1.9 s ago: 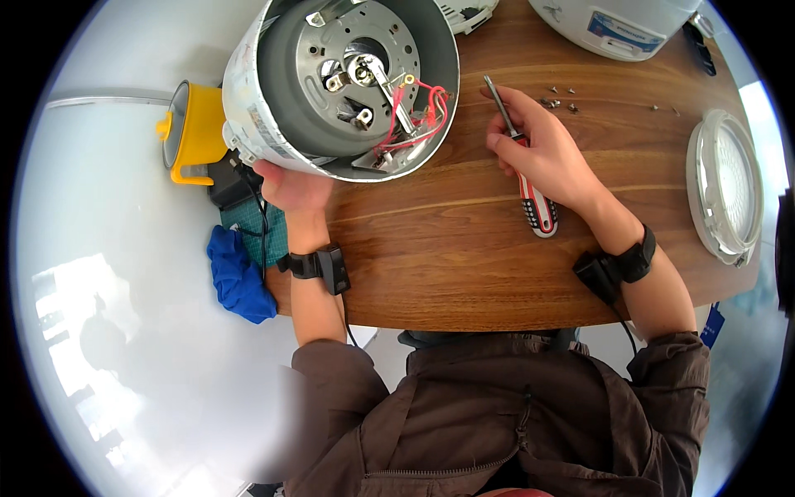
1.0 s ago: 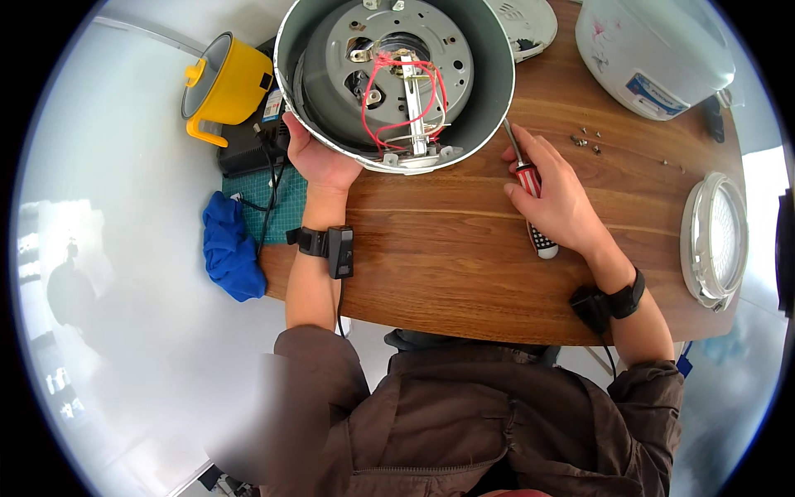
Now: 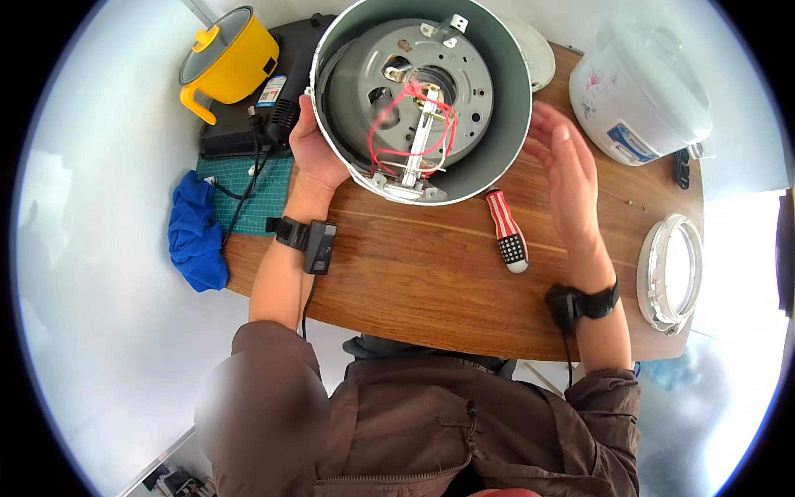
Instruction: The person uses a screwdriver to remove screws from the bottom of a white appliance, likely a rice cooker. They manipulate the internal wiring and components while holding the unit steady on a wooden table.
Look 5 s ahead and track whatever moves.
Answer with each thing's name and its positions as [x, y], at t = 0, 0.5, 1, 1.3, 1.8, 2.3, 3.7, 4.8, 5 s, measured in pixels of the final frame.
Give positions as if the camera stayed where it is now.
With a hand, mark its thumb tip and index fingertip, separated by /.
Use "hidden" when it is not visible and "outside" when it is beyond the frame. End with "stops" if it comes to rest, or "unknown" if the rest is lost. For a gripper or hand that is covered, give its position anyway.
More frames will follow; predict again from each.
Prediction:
open rice cooker body with red wiring: [420, 97] [424, 126] [425, 131] [431, 114] [448, 78] [443, 74] [443, 71] [443, 79] [444, 80]
left hand: [290, 101]/[334, 74] [306, 97]/[346, 85] [312, 87]/[349, 79] [313, 77]/[367, 63] [328, 98]/[322, 57] [405, 167]/[327, 68] [388, 136]/[355, 60] [409, 142]/[364, 61] [410, 142]/[362, 62]
right hand: [555, 126]/[534, 106] [543, 94]/[490, 65] [504, 56]/[489, 41] [519, 44]/[509, 35] [543, 50]/[524, 45] [538, 49]/[522, 40] [448, 80]/[436, 62] stops

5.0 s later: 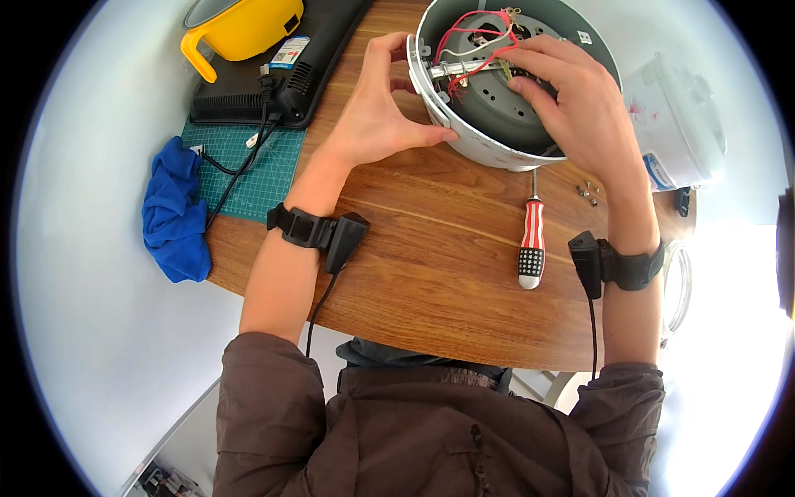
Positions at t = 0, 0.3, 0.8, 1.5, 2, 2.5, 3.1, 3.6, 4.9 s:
left hand: [451, 136]/[417, 37] [448, 132]/[419, 35] [456, 132]/[425, 40] [457, 132]/[425, 36] [453, 131]/[424, 35] [456, 132]/[422, 33] [452, 130]/[421, 35] [448, 127]/[423, 33] [443, 121]/[423, 30]
right hand: [524, 77]/[509, 54] [524, 72]/[506, 49] [543, 68]/[509, 49] [544, 69]/[504, 51] [540, 69]/[502, 50] [549, 73]/[510, 48] [540, 69]/[509, 48] [522, 64]/[509, 54] [489, 94]/[484, 53]

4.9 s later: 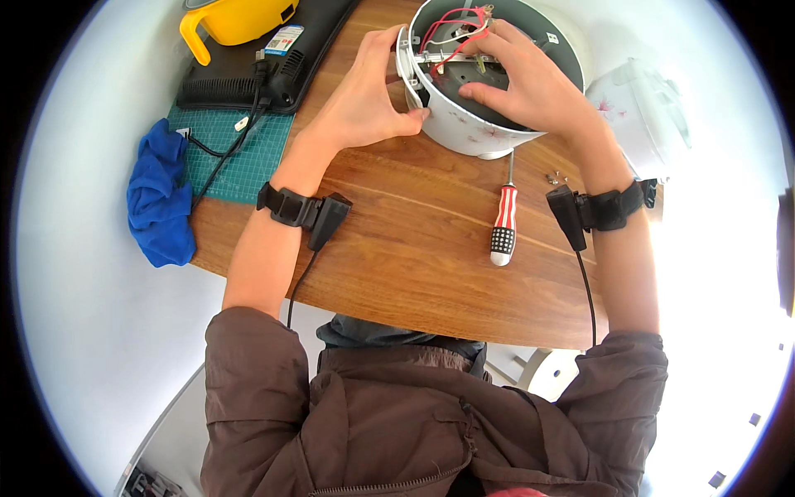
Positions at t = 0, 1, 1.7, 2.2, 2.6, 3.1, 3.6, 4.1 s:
open rice cooker body with red wiring: [487, 72] [481, 75] [474, 73] [441, 93] [445, 105] [451, 103] [450, 102] [431, 109]
left hand: [424, 113]/[412, 29] [420, 115]/[398, 34] [402, 126]/[376, 39] [369, 144]/[343, 52] [354, 133]/[338, 43] [359, 127]/[346, 48] [385, 145]/[367, 47] [360, 135]/[352, 41]
right hand: [468, 90]/[466, 54] [465, 91]/[461, 54] [440, 97]/[440, 60] [403, 112]/[407, 78] [402, 110]/[413, 68] [428, 97]/[417, 70] [440, 92]/[419, 66] [414, 130]/[405, 71]

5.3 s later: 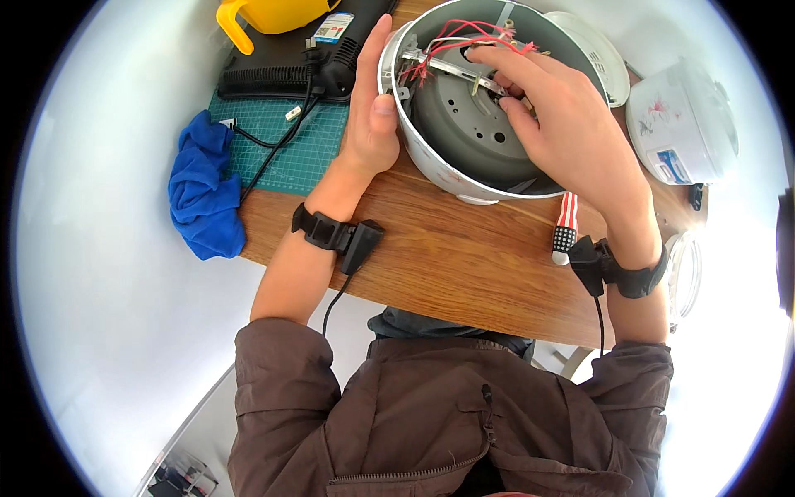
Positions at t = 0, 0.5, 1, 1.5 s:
left hand: [392, 104]/[386, 24] [411, 117]/[390, 27] [371, 66]/[402, 26] [358, 47]/[398, 30]
right hand: [506, 97]/[485, 63] [519, 84]/[501, 61] [502, 83]/[496, 64] [602, 167]/[612, 149]

